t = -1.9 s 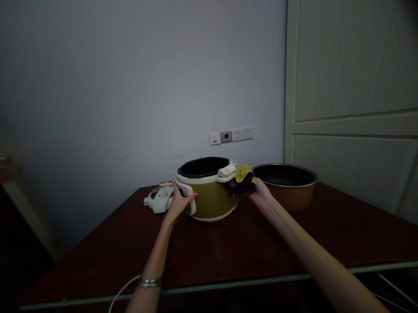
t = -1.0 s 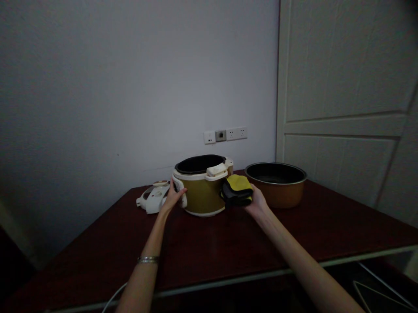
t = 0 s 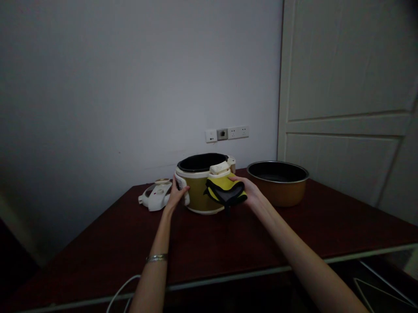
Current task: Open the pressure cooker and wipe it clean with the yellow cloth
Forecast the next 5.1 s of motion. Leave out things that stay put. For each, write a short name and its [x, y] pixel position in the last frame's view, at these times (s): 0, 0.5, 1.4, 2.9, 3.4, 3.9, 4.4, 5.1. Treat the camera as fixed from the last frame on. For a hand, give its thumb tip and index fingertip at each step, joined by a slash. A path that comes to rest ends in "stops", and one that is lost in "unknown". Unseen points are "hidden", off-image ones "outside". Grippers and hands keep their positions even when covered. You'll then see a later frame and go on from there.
yellow and black cloth: hidden hidden [220, 197] [196, 189] [205, 219] [189, 188] [210, 204] [198, 204]
left hand: [188, 185]/[176, 173] [188, 185]/[176, 173] [188, 185]/[175, 174] [173, 181]/[177, 176] [162, 188]/[165, 187] stops

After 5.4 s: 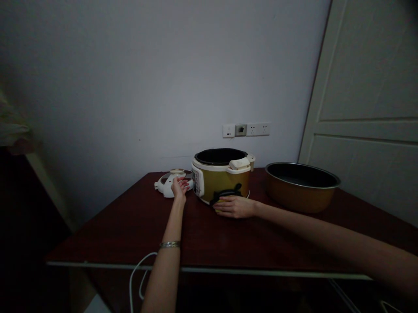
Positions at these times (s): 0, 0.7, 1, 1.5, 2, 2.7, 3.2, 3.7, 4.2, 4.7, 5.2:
yellow and black cloth: [224, 198] [260, 184] [250, 172] [247, 189] [245, 186] [241, 181] [236, 187] [221, 181] [232, 190] [219, 196] [214, 181]
left hand: [178, 178]/[184, 178] [184, 176]/[188, 176] [193, 173]/[190, 170] [199, 173]/[193, 166] [200, 173]/[192, 165] [200, 174]/[193, 166] [200, 173]/[193, 165] [200, 174]/[193, 166] [197, 173]/[192, 165] stops
right hand: [225, 215]/[217, 216] [261, 182]/[266, 170] [252, 171]/[251, 163] [250, 182]/[246, 179] unknown

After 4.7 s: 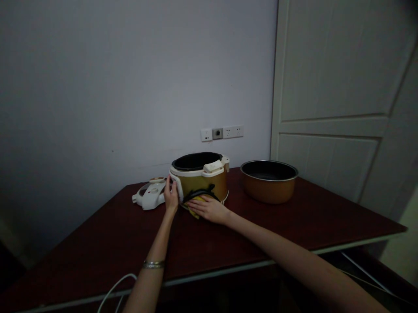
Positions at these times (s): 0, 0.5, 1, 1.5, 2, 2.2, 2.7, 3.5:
yellow and black cloth: [198, 201] [191, 187] [214, 193] [223, 193] [226, 174] [225, 185] [226, 197] [235, 212]
right hand: [199, 212]/[190, 208] [190, 198]/[181, 192] [218, 203]/[207, 201] [228, 199]/[219, 194] [229, 178]/[224, 169] [230, 187]/[225, 180] [231, 199]/[226, 194] [236, 207]/[233, 206]

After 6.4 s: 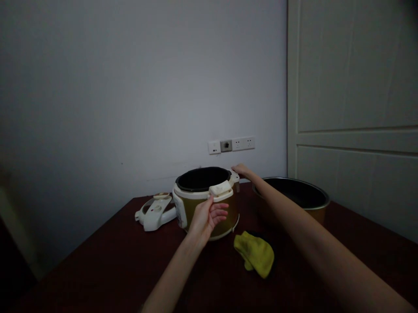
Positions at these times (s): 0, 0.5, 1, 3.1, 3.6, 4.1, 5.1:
yellow and black cloth: [255, 253] [255, 253] [255, 253] [255, 253] [250, 252] [251, 238] [228, 189]
left hand: [213, 196]/[220, 201] [214, 193]/[220, 200] [212, 193]/[219, 204] [173, 189]/[172, 192] [173, 196]/[174, 200] [173, 200]/[174, 204] [172, 200]/[175, 203]
right hand: [228, 168]/[230, 169] [220, 170]/[226, 173] [225, 169]/[231, 171] [243, 197]/[240, 192] [249, 262]/[246, 240] [249, 235]/[248, 230] [227, 189]/[226, 183]

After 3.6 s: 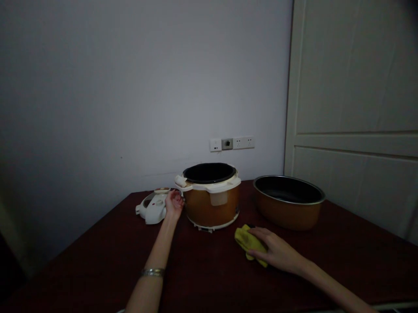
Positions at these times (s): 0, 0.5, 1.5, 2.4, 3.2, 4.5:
yellow and black cloth: [251, 243] [252, 230] [233, 183] [239, 193] [233, 207] [197, 213]
left hand: [176, 191]/[177, 195] [176, 194]/[177, 198] [176, 194]/[178, 197] [179, 196]/[181, 192] [180, 197]/[182, 192] [171, 201]/[173, 198]
right hand: [251, 252]/[247, 233] [250, 227]/[249, 223] [232, 183]/[230, 178] [240, 192]/[237, 187] [229, 216]/[236, 200] [189, 228]/[184, 212]

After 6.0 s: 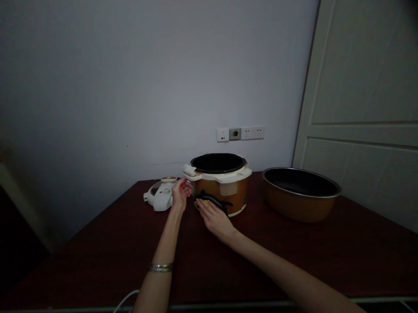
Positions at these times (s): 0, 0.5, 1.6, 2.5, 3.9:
yellow and black cloth: [209, 203] [211, 208] [214, 201] [246, 196] [244, 195]
left hand: [185, 179]/[187, 182] [188, 177]/[188, 184] [189, 177]/[186, 186] [189, 177]/[186, 186] [219, 189]/[215, 201]
right hand: [205, 214]/[197, 205] [206, 219]/[198, 211] [214, 211]/[203, 203] [248, 209]/[237, 203] [244, 197]/[241, 187]

